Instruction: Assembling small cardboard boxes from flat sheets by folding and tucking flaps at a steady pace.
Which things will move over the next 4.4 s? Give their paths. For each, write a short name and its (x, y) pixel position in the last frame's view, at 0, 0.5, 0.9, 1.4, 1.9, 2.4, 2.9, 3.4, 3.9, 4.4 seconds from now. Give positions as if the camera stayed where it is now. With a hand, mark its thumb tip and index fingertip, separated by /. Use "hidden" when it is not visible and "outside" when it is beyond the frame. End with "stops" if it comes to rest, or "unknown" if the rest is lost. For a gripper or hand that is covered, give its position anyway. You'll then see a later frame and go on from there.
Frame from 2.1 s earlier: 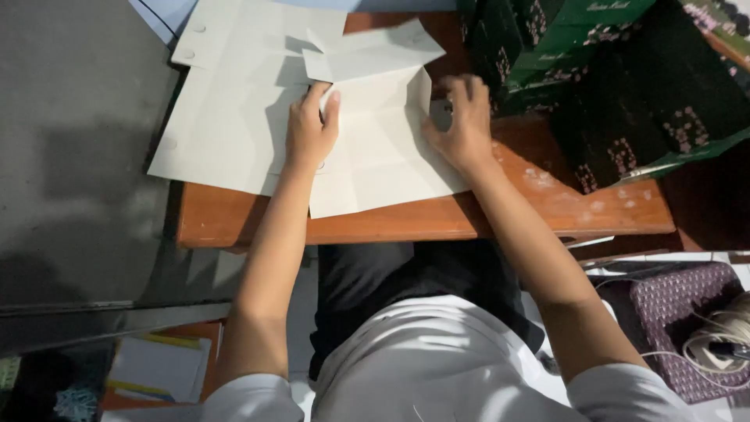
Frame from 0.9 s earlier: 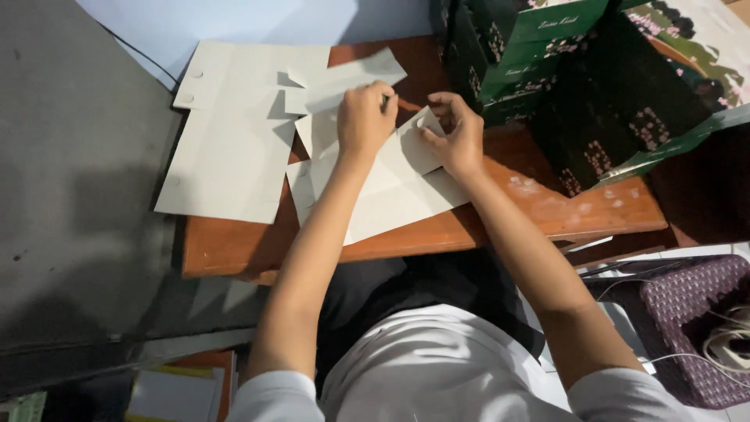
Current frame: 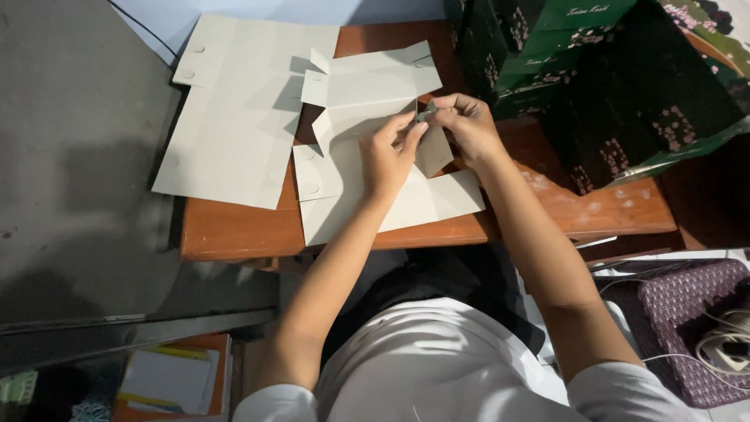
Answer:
green floral cardboard box with white inside: (373, 138) (375, 136) (379, 136) (383, 130) (388, 140) (391, 133) (392, 137) (392, 136) (393, 136) (389, 129)
left hand: (422, 123)/(415, 114) (423, 131)/(423, 130) (431, 130)/(430, 121) (376, 136)/(359, 123) (351, 144)/(336, 138) (347, 186)/(304, 156) (360, 147)/(349, 144) (327, 142)/(332, 154) (347, 133)/(344, 147) (343, 137)/(343, 151)
right hand: (432, 116)/(429, 104) (428, 115)/(429, 111) (433, 109)/(433, 124) (439, 122)/(438, 121) (359, 139)/(364, 124) (349, 152)/(349, 117) (346, 148)/(357, 151) (349, 153)/(350, 141) (350, 143)/(352, 146) (350, 147)/(353, 149)

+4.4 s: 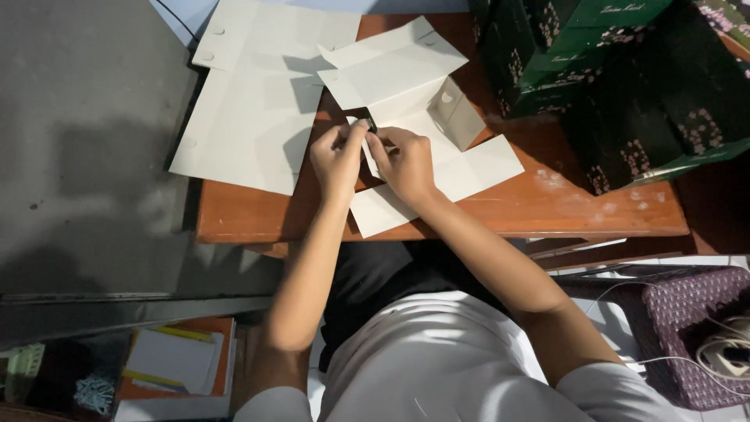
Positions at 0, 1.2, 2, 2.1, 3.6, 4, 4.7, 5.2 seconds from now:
green floral cardboard box with white inside: (410, 122) (407, 119) (406, 116) (405, 114) (402, 123) (402, 133) (402, 123) (397, 113)
left hand: (364, 128)/(362, 142) (363, 127)/(357, 143) (359, 119)/(362, 133) (356, 123)/(359, 130) (378, 208)/(353, 159) (394, 219)/(396, 217) (386, 173)/(377, 160) (371, 151)/(377, 141)
right hand: (371, 138)/(373, 140) (371, 136)/(370, 132) (372, 132)/(366, 122) (377, 133)/(373, 122) (485, 151)/(521, 106) (487, 148)/(488, 160) (486, 145)/(486, 96) (456, 127)/(452, 83)

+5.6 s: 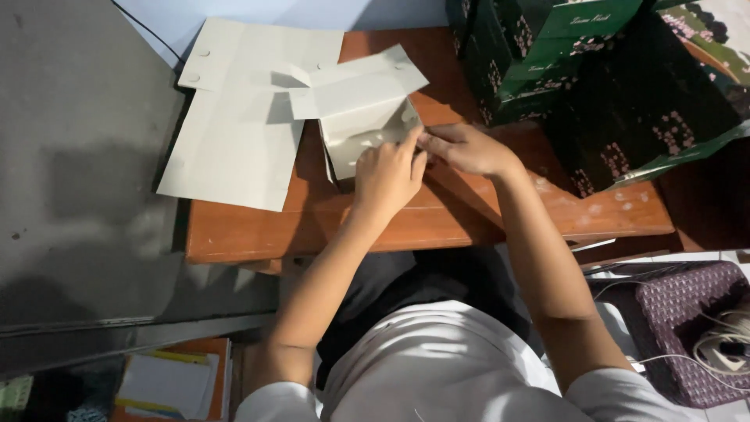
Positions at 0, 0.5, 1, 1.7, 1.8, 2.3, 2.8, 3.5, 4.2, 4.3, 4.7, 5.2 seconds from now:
green floral cardboard box with white inside: (368, 125) (366, 123) (366, 125) (365, 127) (366, 128) (377, 135) (393, 146) (396, 146) (393, 132) (394, 131) (394, 125) (390, 126)
left hand: (425, 157)/(421, 130) (419, 156)/(414, 150) (418, 165)/(414, 165) (416, 171)/(416, 169) (419, 183)/(418, 161) (423, 184)/(420, 178) (413, 205)/(409, 208) (364, 160)/(335, 129) (380, 198)/(383, 188) (388, 188)/(394, 187) (383, 189)/(386, 191) (384, 183)/(384, 193)
right hand: (419, 139)/(417, 152) (427, 133)/(422, 148) (425, 150)/(427, 159) (420, 157)/(419, 171) (424, 158)/(419, 174) (436, 165)/(439, 131) (422, 195)/(428, 195) (453, 176)/(446, 175) (393, 202)/(392, 195) (395, 204)/(397, 203) (399, 191)/(398, 184) (398, 183)/(401, 183)

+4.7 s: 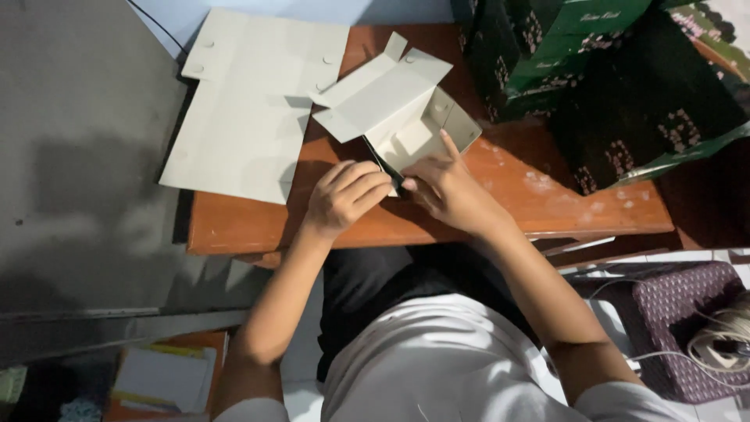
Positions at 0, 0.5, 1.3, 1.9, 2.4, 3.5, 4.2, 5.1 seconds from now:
green floral cardboard box with white inside: (402, 120) (398, 120) (399, 120) (401, 118) (405, 119) (400, 143) (405, 145) (403, 149)
left hand: (391, 183)/(393, 185) (392, 177)/(391, 187) (398, 179)/(398, 181) (394, 177)/(396, 182) (400, 179)/(397, 191) (414, 204)/(411, 199) (397, 204)/(409, 201) (411, 220)/(404, 217)
right hand: (405, 186)/(404, 178) (405, 178)/(407, 178) (411, 181)/(411, 178) (411, 190)/(413, 184) (414, 189)/(416, 182) (419, 213)/(423, 201) stops

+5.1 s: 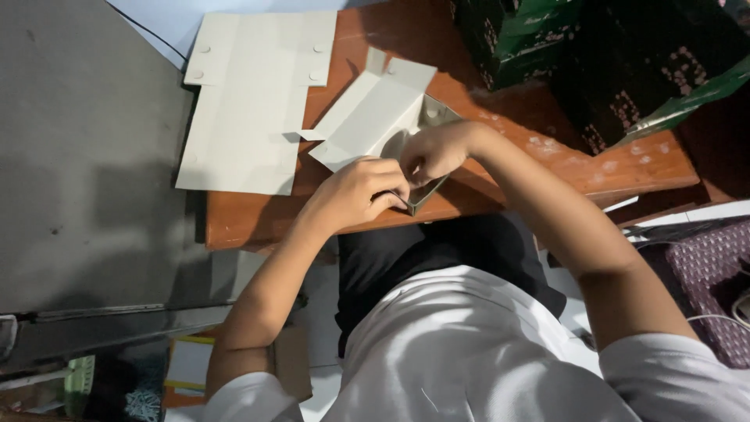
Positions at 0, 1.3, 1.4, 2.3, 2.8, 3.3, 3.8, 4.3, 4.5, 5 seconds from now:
green floral cardboard box with white inside: (393, 131) (398, 91) (392, 104) (377, 105) (367, 116) (364, 123) stops
left hand: (405, 201)/(398, 199) (332, 80)/(321, 47) (332, 79)/(332, 60) (421, 86)/(418, 67) (422, 106)/(420, 112) (410, 120)/(407, 124) (418, 127)/(410, 132) (415, 127)/(408, 139) (422, 125)/(412, 139) (421, 127)/(413, 134)
right hand: (414, 189)/(417, 186) (444, 48)/(437, 46) (440, 55)/(441, 70) (450, 70)/(446, 55) (433, 107)/(436, 104) (424, 121)/(424, 117) (428, 122)/(431, 116) (425, 130)/(431, 124) stops

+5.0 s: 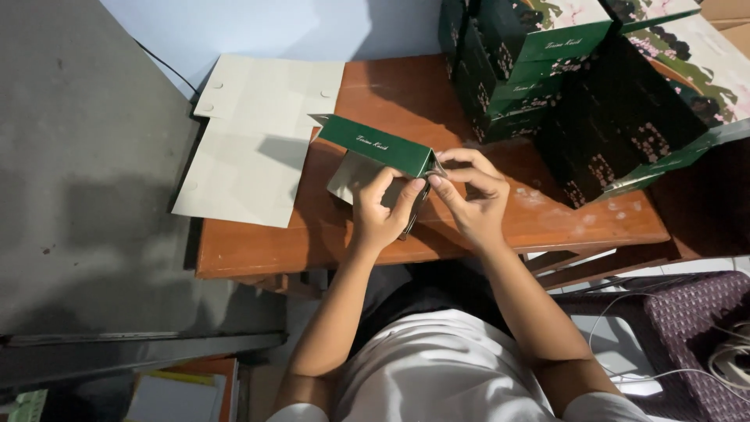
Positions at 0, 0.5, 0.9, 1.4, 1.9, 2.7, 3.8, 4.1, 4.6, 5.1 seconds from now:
green floral cardboard box with white inside: (374, 166) (374, 168) (372, 172) (370, 162) (375, 162) (372, 153) (392, 143) (400, 142) (426, 146) (424, 140)
left hand: (423, 174)/(416, 180) (421, 175)/(415, 181) (424, 181)/(418, 184) (420, 177)/(416, 177) (446, 182)/(426, 173) (412, 167)/(410, 170) (352, 120)/(337, 99) (353, 120)/(344, 146) (376, 136)/(362, 148) (381, 144)/(377, 147)
right hand: (431, 176)/(435, 173) (430, 178)/(435, 174) (430, 182)/(433, 177) (426, 178)/(431, 172) (433, 178)/(443, 146) (414, 188)/(430, 147) (442, 131)/(442, 100) (459, 132)/(480, 104) (388, 149)/(386, 151) (385, 148)/(381, 146)

